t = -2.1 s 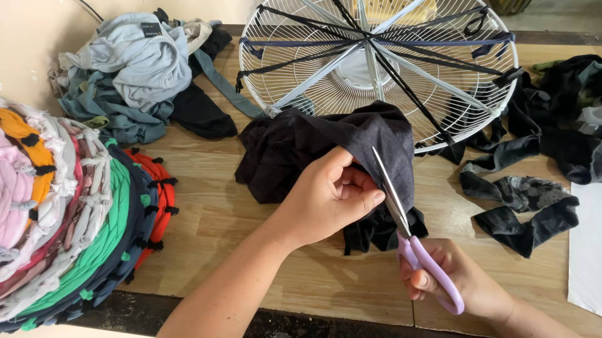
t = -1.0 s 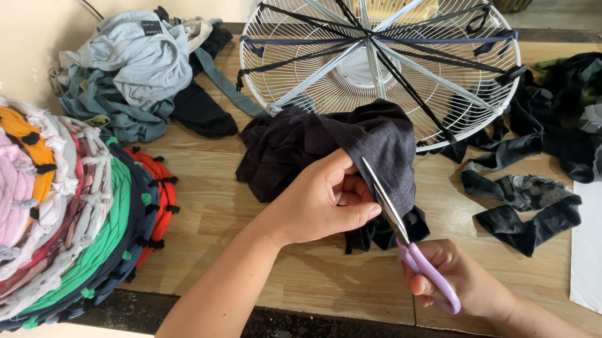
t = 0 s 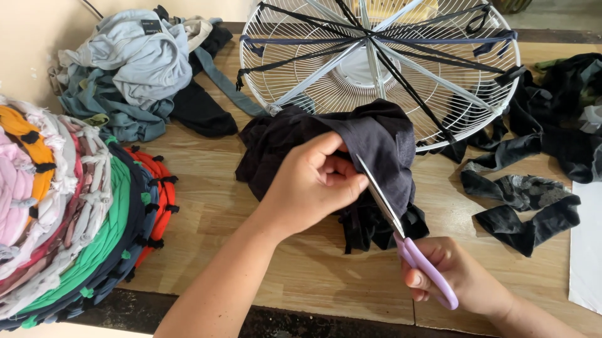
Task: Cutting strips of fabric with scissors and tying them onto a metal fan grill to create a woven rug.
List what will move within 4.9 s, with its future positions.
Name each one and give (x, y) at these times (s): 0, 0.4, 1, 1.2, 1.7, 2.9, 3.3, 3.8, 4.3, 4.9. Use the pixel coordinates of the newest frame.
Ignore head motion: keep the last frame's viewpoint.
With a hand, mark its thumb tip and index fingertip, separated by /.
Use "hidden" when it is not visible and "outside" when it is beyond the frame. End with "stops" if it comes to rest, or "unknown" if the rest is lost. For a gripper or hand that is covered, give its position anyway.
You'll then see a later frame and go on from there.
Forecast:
dark purple-gray garment: (334, 131) (325, 137) (337, 136) (335, 135) (331, 135) (331, 136) (341, 147) (335, 137) (323, 134) (324, 134)
left hand: (365, 183)/(364, 161) (378, 199)/(378, 173) (352, 163)/(354, 160) (348, 157)/(350, 154) (366, 186)/(366, 169) (332, 169)/(345, 168) (327, 137)/(343, 151) (357, 170)/(356, 148) (371, 196)/(377, 156) (371, 207)/(378, 163)
right hand: (404, 275)/(410, 280) (412, 283)/(405, 276) (402, 272)/(411, 278) (398, 272)/(400, 274) (417, 280)/(408, 276) (417, 278)/(408, 264) (403, 275)/(408, 278) (404, 268)/(410, 271) (407, 276)/(408, 274) (407, 279)/(408, 276)

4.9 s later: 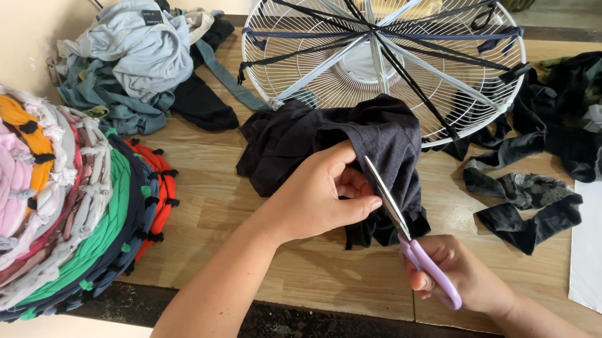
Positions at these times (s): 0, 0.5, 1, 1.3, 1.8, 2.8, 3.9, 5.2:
purple-handled scissors: (405, 236) (403, 232) (403, 226) (407, 226) (410, 226) (417, 223) (407, 226) (416, 223)
dark purple-gray garment: (329, 132) (340, 136) (362, 141) (324, 129) (324, 131) (328, 141) (323, 131) (323, 146)
left hand: (376, 207)/(383, 163) (346, 161)/(354, 168) (369, 167)/(365, 110) (379, 178)/(374, 111) (387, 182)/(379, 112) (397, 206)/(395, 131) (378, 181)/(381, 153) (391, 216)/(402, 179)
right hand: (409, 280)/(410, 277) (405, 275)/(411, 275) (404, 270)/(409, 274) (409, 268)/(411, 273) (412, 269)/(414, 273) (433, 273)/(415, 274) (408, 269)/(407, 269) (429, 273)/(421, 275)

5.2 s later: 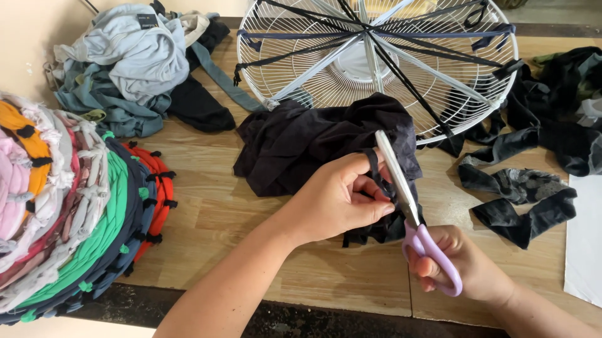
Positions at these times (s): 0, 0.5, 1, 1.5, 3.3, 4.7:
purple-handled scissors: (413, 219) (505, 197) outside (467, 218) (519, 219) (519, 219)
dark purple-gray garment: (318, 144) (333, 165) (327, 167) (250, 186) (252, 180) (252, 180)
long dark fabric strip: (376, 171) (450, 239) (469, 196) (328, 215) (449, 138) (422, 193)
left hand: (387, 212)/(398, 175) (414, 269)/(451, 259) (339, 229)/(355, 202) (195, 185)/(199, 145) (275, 133)/(283, 154) (285, 205)/(248, 206)
right hand: (427, 269)/(420, 270) (441, 259)/(447, 243) (598, 189)/(582, 220) (418, 251)/(428, 242) outside (551, 160)/(549, 158)

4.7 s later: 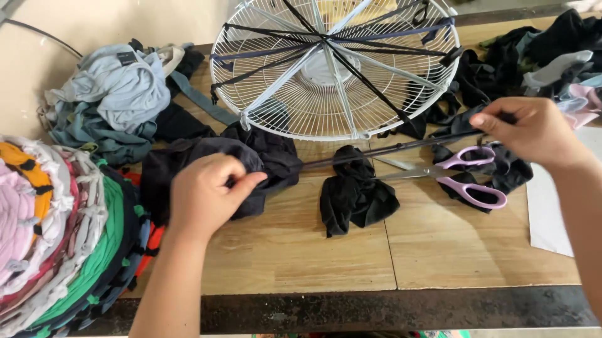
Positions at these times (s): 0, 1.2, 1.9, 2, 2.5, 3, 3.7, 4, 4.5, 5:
long dark fabric strip: (376, 152) (388, 143) (375, 141) (380, 139) (341, 155) (361, 143) (392, 144) (377, 139) (364, 160) (368, 157)
left hand: (262, 175)/(232, 180) (275, 118)/(283, 121) (306, 132)/(321, 130) (317, 130)/(336, 130) (296, 97)/(326, 79) (312, 130)/(316, 152) (391, 183)/(395, 179) (358, 155)/(356, 158) (358, 154)/(361, 158) (362, 163)/(369, 165)
right hand: (480, 111)/(480, 111) (501, 53)/(495, 48) (403, 181)/(396, 181) (404, 180)/(397, 186) (353, 192)/(347, 199) (396, 157)/(380, 166) (398, 150)/(389, 161) (407, 140)/(386, 156) (375, 199)/(388, 197) (388, 183)/(372, 169)

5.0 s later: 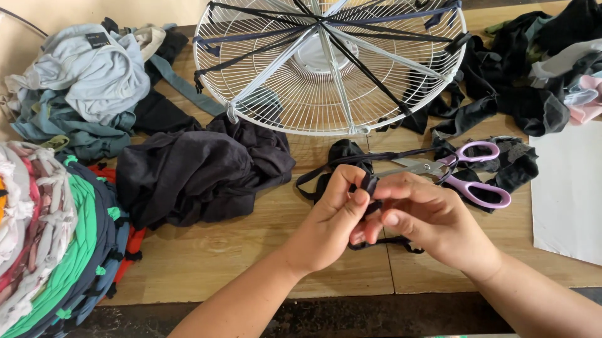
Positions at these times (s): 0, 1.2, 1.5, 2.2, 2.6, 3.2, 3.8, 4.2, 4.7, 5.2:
long dark fabric strip: (369, 184) (382, 190) (390, 171) (359, 127) (396, 164) (378, 150) (308, 164) (378, 164) (354, 169) (356, 172)
left hand: (362, 193)/(370, 192) (374, 194)/(382, 193) (374, 165)/(386, 171) (200, 51)/(190, 24) (410, 186)/(408, 146) (349, 155)/(351, 153) (303, 153)/(312, 155) (369, 167)/(364, 164) (345, 161)/(342, 156) (351, 160)/(346, 165)
right hand: (391, 218)/(373, 198) (398, 193)/(389, 186) (379, 194)/(369, 143) (476, 126)/(456, 117) (426, 164)/(415, 156) (439, 142)/(428, 147) (474, 127)/(467, 128) (417, 150)/(393, 129) (385, 173)/(370, 169) (363, 211)/(351, 189)

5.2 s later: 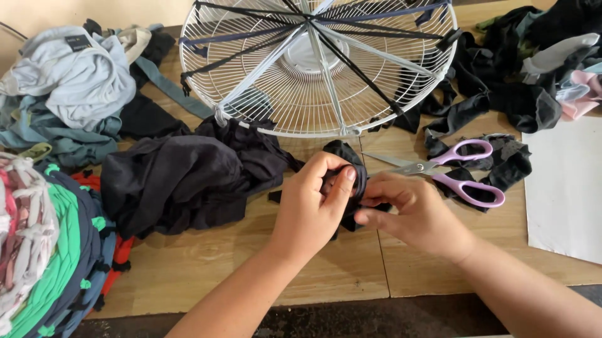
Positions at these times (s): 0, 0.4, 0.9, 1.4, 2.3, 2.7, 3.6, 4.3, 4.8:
long dark fabric strip: (357, 183) (375, 203) (372, 189) (380, 195) (378, 189) (376, 178) (368, 193) (369, 188) (381, 190)
left hand: (352, 171)/(346, 176) (366, 192)/(374, 158) (369, 196)/(372, 199) (380, 203)/(387, 196) (380, 203)/(379, 209) (369, 191)/(350, 187) (368, 204)/(358, 216) (367, 196)/(366, 199) (370, 197)/(371, 188)
right hand: (365, 225)/(352, 200) (394, 192)/(387, 201) (394, 203)/(382, 198) (388, 209)/(386, 180) (395, 194)/(396, 190) (404, 172)/(408, 160) (383, 203)/(373, 194) (381, 200)/(380, 189) (386, 192)/(385, 184)

